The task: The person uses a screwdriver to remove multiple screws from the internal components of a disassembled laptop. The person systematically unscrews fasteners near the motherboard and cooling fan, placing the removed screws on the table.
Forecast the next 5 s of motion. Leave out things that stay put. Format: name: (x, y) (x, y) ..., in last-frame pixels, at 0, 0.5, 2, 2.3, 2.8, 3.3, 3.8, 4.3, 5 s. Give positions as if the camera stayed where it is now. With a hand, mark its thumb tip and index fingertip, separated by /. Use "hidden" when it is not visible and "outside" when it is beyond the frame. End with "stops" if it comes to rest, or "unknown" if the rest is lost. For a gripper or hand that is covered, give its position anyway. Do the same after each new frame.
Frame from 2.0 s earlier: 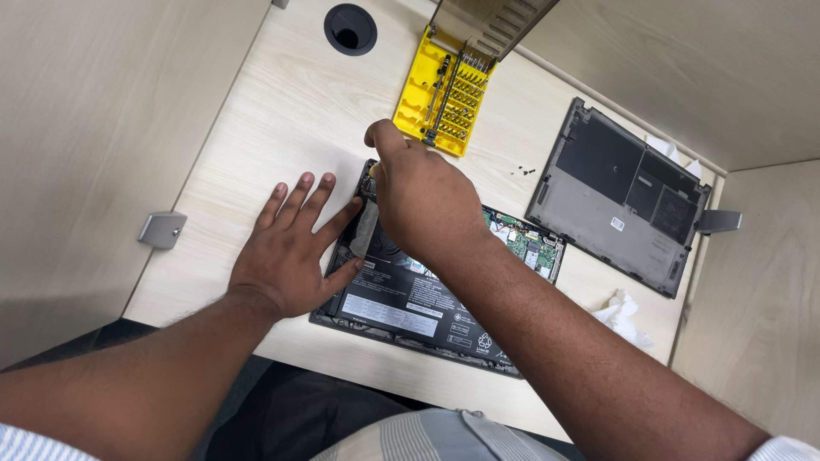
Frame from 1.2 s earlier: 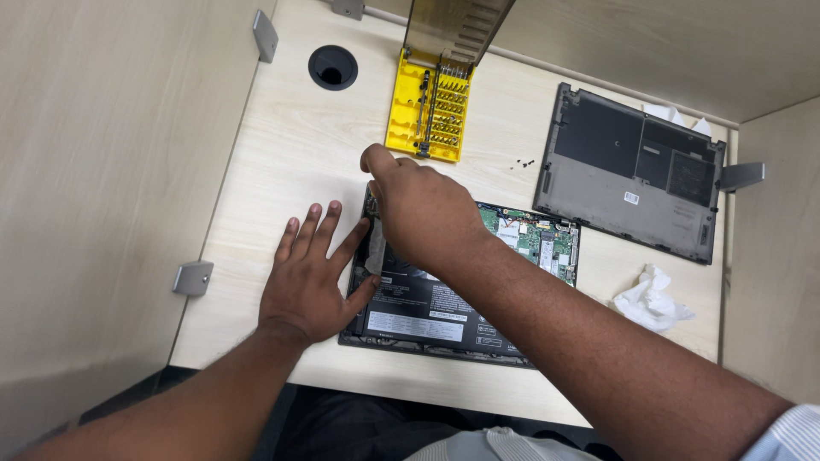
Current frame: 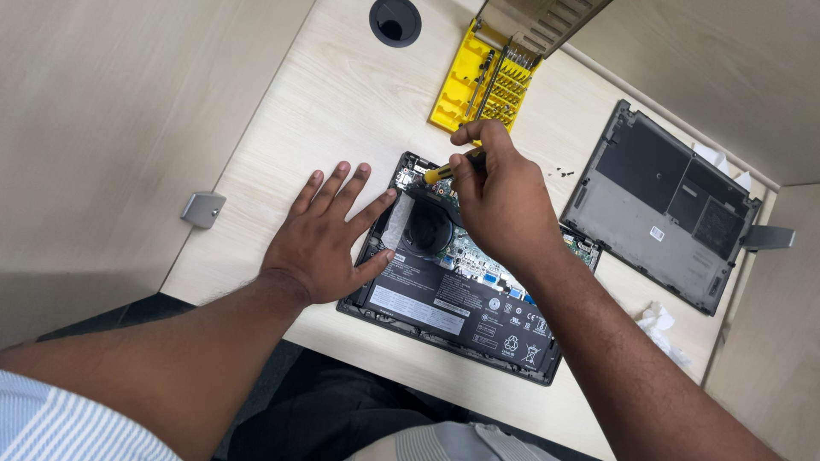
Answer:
yellow and black screwdriver: (454, 166) (443, 201) hidden hidden hidden hidden (585, 218) (461, 170) (436, 164)
tiny screw: hidden (385, 218) hidden hidden hidden hidden (537, 184) hidden hidden
left hand: (391, 256)/(391, 189) (385, 240)/(391, 190) (378, 236)/(377, 214) (376, 238)/(370, 225) (380, 236)/(393, 207) stops
right hand: (455, 161)/(462, 144) (454, 182)/(455, 170) (369, 237)/(376, 234) (376, 237)/(380, 234) (466, 195)/(471, 200) (547, 186)/(552, 185) (573, 195)/(590, 164) (460, 157)/(464, 151) (437, 159)/(443, 151)

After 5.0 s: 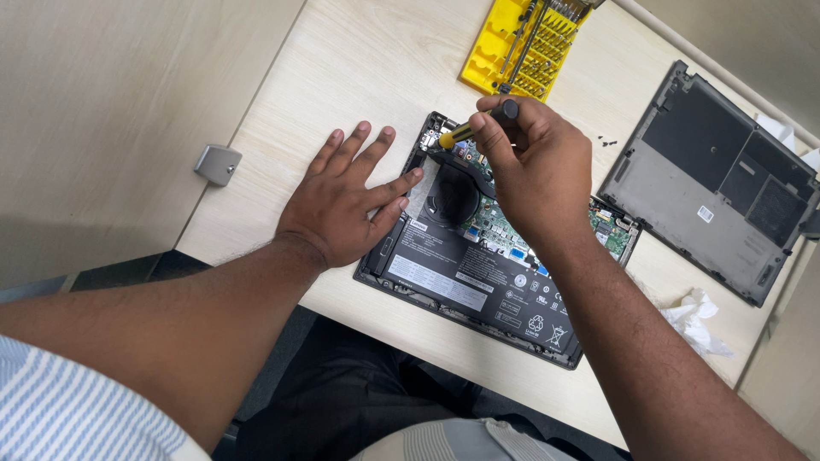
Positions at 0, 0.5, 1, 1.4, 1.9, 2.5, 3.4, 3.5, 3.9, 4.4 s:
yellow and black screwdriver: (471, 128) (470, 127) (469, 128) (452, 125) (433, 141) (444, 131) stops
right hand: (474, 122)/(481, 113) (473, 121)/(482, 112) (471, 123)/(481, 113) (438, 133)/(481, 119) (410, 114)/(492, 128) (449, 135)/(460, 115) (441, 133)/(460, 123) (444, 136)/(459, 125) (444, 142)/(456, 123) (442, 149)/(472, 131)

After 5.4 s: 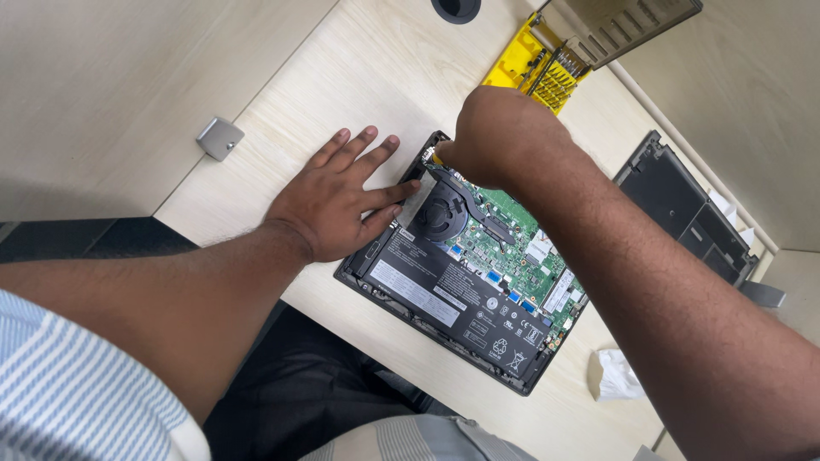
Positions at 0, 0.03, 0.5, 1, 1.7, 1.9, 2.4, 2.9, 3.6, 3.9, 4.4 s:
yellow and black screwdriver: (439, 156) (439, 156) (440, 157) (443, 157) (443, 156) (438, 156) (554, 166) (534, 160) (497, 119) stops
right hand: (444, 152)/(485, 143) (444, 154)/(483, 144) (443, 168)/(476, 154) (446, 172)/(451, 150) (446, 168)/(470, 155) (453, 171)/(458, 149) (560, 166)/(566, 168) (541, 151)/(543, 142) (506, 111)/(508, 100) (505, 112)/(508, 103) (507, 115)/(511, 108)

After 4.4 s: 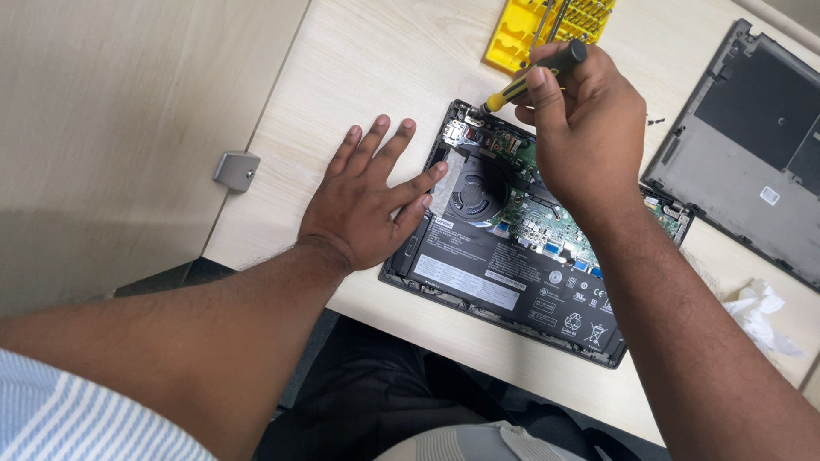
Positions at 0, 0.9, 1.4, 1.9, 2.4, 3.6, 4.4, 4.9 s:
yellow and black screwdriver: (528, 81) (532, 82) (527, 84) (507, 88) (492, 85) (505, 86) stops
right hand: (536, 71)/(540, 61) (538, 72)/(543, 61) (537, 75)/(539, 65) (496, 91)/(516, 70) (488, 94)/(511, 41) (523, 65)/(525, 41) (505, 87)/(516, 43) (519, 71)/(521, 34)

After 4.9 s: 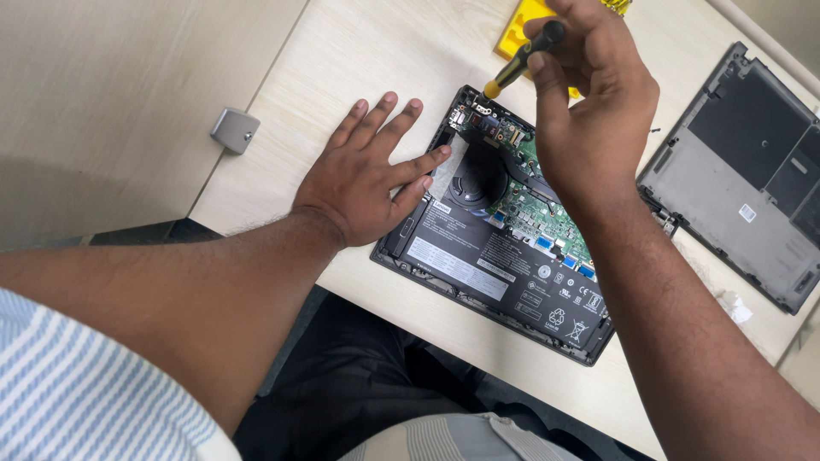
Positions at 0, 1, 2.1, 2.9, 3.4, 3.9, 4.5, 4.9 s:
yellow and black screwdriver: (518, 64) (517, 55) (517, 53) (520, 71) (537, 69) (552, 76) (548, 77) (539, 73)
right hand: (537, 55)/(544, 15) (533, 34)/(542, 15) (540, 26)/(548, 2) (522, 39)/(554, 25) (524, 72)/(550, 44) (545, 74)/(574, 58) (540, 77)/(569, 61) (525, 79)/(560, 57)

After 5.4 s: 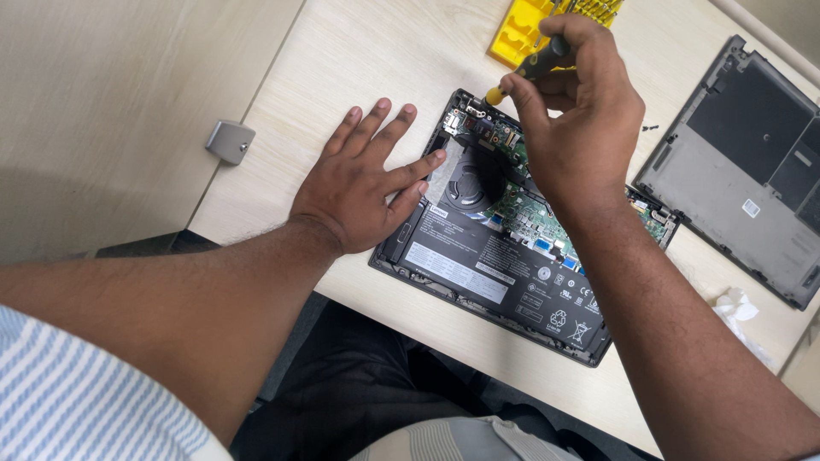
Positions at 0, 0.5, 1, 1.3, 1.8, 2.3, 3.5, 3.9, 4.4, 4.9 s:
yellow and black screwdriver: (525, 72) (527, 76) (511, 77) (515, 75) (515, 86) (517, 79) (508, 92) (500, 98) stops
right hand: (513, 78)/(549, 26) (518, 84)/(555, 36) (500, 89)/(526, 38) (518, 65)/(530, 20) (516, 78)/(523, 53) (496, 77)/(545, 66) (507, 103)/(509, 79) (494, 94)/(516, 77) (491, 76)/(520, 66) (476, 87)/(510, 53)

